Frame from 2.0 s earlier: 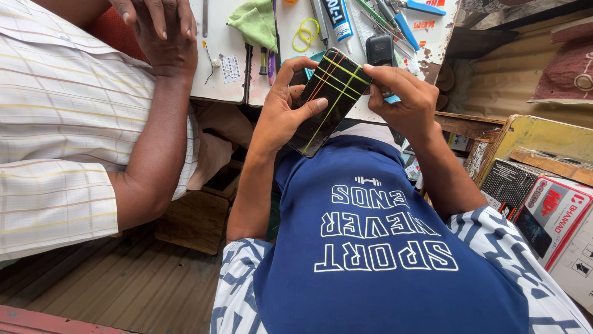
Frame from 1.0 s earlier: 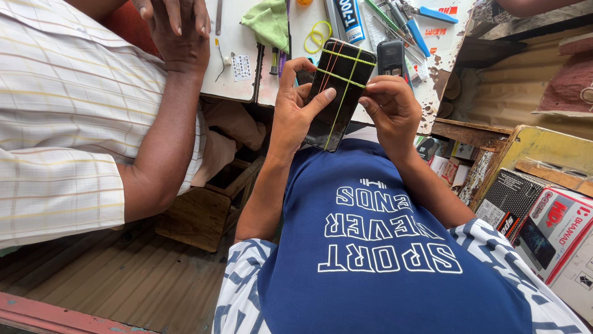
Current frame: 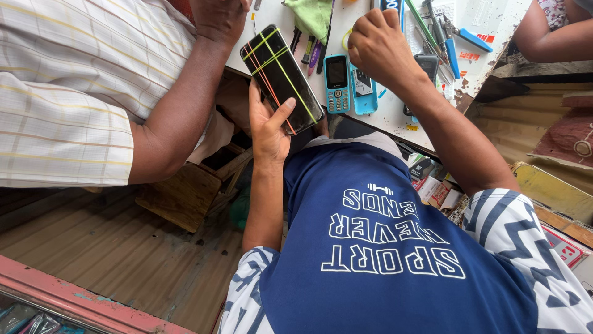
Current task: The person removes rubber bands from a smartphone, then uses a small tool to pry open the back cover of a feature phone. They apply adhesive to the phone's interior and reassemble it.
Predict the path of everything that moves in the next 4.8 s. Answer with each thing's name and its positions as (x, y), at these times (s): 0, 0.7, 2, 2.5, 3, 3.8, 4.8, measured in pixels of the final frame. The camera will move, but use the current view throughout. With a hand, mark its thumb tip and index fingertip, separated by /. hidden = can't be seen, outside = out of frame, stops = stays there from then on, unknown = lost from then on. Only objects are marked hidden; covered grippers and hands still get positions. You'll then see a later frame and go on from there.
black smartphone: (282, 80) (336, 80) (375, 78) (343, 36) (380, 85) (353, 38) (383, 82)
yellow-green rubber band: (270, 60) hidden (396, 70) (345, 16) (402, 85) (367, 26) hidden
yellow-green rubber band: (348, 41) (401, 88) (387, 116) (410, 115) (465, 94) (357, 121) (459, 110)
left hand: (293, 102)/(265, 67) (321, 92)/(310, 54) (354, 95)/(347, 65) (320, 63)/(317, 25) (355, 93)/(365, 71) (329, 51)/(327, 20) (360, 90)/(373, 67)
right hand: (354, 45)/(360, 45) (402, 100)/(431, 57) (407, 133)/(406, 147) (511, 166)/(502, 189) (474, 101)/(418, 72) (373, 192)/(380, 195) (514, 65)/(412, 72)

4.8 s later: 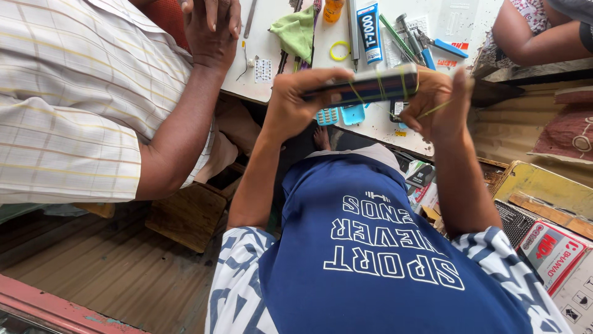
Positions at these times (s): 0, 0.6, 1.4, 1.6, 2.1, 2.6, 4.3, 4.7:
black smartphone: (359, 89) (335, 50) (310, 39) (292, 36) (323, 49) (362, 113) (363, 136) (341, 125)
yellow-green rubber band: (431, 109) (345, 87) (318, 10) (295, 13) (325, 32) (370, 97) (370, 122) (348, 112)
left hand: (339, 98)/(348, 76) (313, 65)/(306, 34) (294, 49)/(290, 25) (274, 54)/(263, 25) (305, 74)/(299, 44) (346, 126)/(345, 101) (357, 148)/(362, 129) (333, 140)/(336, 116)
right hand: (473, 62)/(385, 78) (362, 163)/(371, 161) (419, 174)/(409, 182) (456, 138)/(436, 142) (422, 123)/(409, 121) (449, 133)/(435, 131) unknown

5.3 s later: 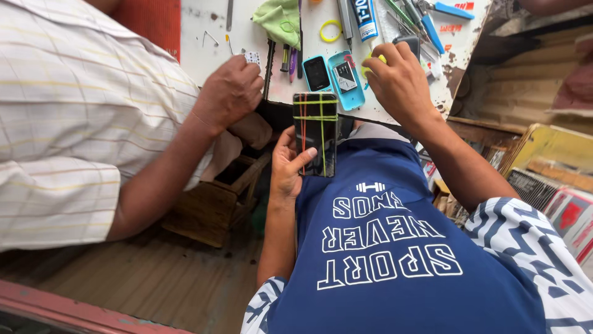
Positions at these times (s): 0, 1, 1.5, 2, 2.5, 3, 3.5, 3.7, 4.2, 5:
black smartphone: (315, 135) (307, 109) (336, 93) (321, 85) (345, 102) (365, 111) (325, 89) (346, 92) (380, 103) (322, 148)
yellow-green rubber band: (315, 118) (304, 91) (334, 76) (314, 63) (319, 101) (313, 113) (308, 124) (330, 130) (326, 150) (321, 173)
bunch of yellow rubber bands: (372, 65) (372, 80) (375, 75) (378, 70) stops
red rubber band: hidden hidden (347, 103) (383, 69) (386, 97) (375, 100) (411, 135) (409, 105) (403, 115) (324, 128)
left hand: (314, 151)/(305, 126) (314, 126)/(306, 103) (345, 110)/(342, 104) (328, 97)/(320, 78) (327, 104)/(256, 70) (367, 120)/(370, 74) (323, 85)/(315, 43) (339, 94)/(334, 45) (369, 111)/(399, 76) (321, 143)/(305, 121)
right hand: (367, 73)/(366, 65) (360, 59)/(366, 57) (352, 99)/(360, 81) (381, 89)/(409, 40) (386, 105)/(406, 69) (384, 116)/(397, 73) (471, 177)/(465, 179) (526, 132)/(512, 147) (415, 122)/(393, 79) (326, 65)/(322, 59)

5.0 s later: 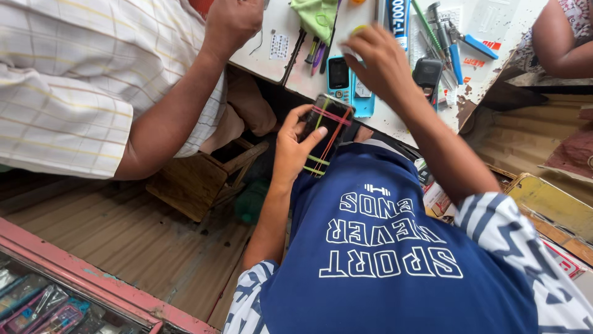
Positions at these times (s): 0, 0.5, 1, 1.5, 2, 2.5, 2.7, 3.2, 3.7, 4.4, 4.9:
black smartphone: (324, 135) (307, 118) (334, 101) (343, 119) (358, 117) (300, 73) (309, 78) (322, 72) (347, 86) (340, 103) (339, 75)
yellow-green rubber band: (318, 160) (309, 144) (330, 132) (334, 147) (312, 127) (291, 108) (298, 114) (315, 112) (325, 114) (321, 124) (326, 113)
red rubber band: (332, 116) (306, 93) (337, 80) (354, 98) (330, 71) (306, 44) (314, 49) (324, 54) (351, 78) (348, 58) (346, 45)
yellow-green rubber band: hidden hidden (341, 109) (363, 94) (352, 123) (339, 112) (350, 121) (423, 130) (419, 92) (342, 97) (338, 78)
left hand: (325, 130)/(315, 105) (305, 123)/(308, 107) (339, 108)/(334, 101) (339, 127)/(343, 103) (350, 127)/(355, 105) (289, 78)/(283, 57) (295, 80)/(292, 54) (305, 82)/(304, 50) (327, 97)/(321, 68) (336, 103)/(331, 75) (326, 81)/(311, 64)
right hand: (349, 57)/(346, 50) (337, 26)/(338, 25) (347, 112)/(348, 106) (370, 113)/(365, 90) (359, 138)/(374, 95) (399, 149)/(401, 150) (425, 164)/(417, 166) (484, 123)/(464, 143) (412, 124)/(396, 52) (353, 70)/(357, 59) (363, 97)/(372, 82)

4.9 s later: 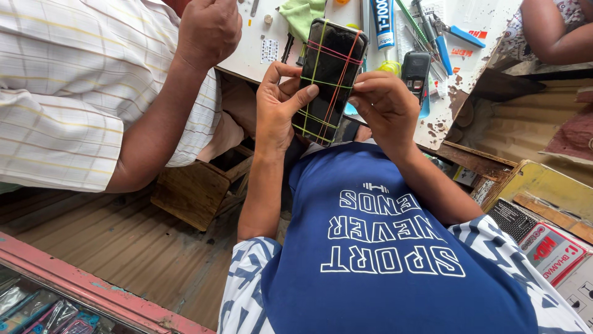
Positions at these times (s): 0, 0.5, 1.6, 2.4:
black smartphone: (329, 82) (334, 73) (339, 85) (353, 134)
yellow-green rubber band: (319, 120) (325, 109) (323, 120) (324, 149)
red rubber band: (334, 53) (339, 40) (352, 58) (383, 124)
yellow-green rubber band: (328, 84) (333, 72) (338, 85) (356, 131)
left hand: (316, 88)/(301, 73) (319, 78)/(304, 69) (320, 90)/(313, 64) (343, 126)/(345, 103)
right hand: (354, 101)/(362, 87) (355, 91)/(368, 71) (384, 66)/(383, 46) (357, 76)/(367, 100)

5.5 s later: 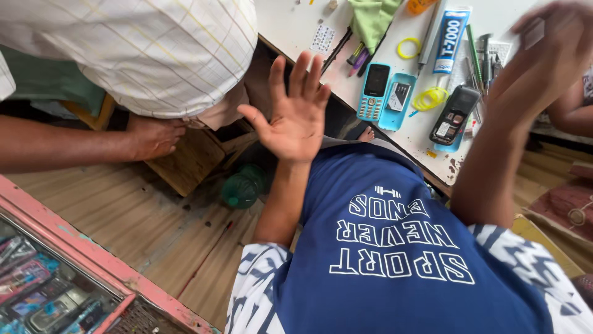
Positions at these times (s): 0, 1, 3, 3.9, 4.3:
black feature phone: (454, 116) (454, 116) (399, 109) (419, 120) (434, 127)
grey metal screwdriver: (431, 32) (431, 32) (431, 32) (453, 129) (460, 132)
left hand: (240, 110)/(281, 66) (363, 179)/(431, 130) (369, 77)/(418, 82) (402, 84)/(436, 89) (420, 90)/(453, 96)
right hand: (516, 48)/(511, 41) (393, 130)/(377, 129) (521, 66)/(528, 70) (431, 127)/(486, 130) (447, 135)/(490, 128)

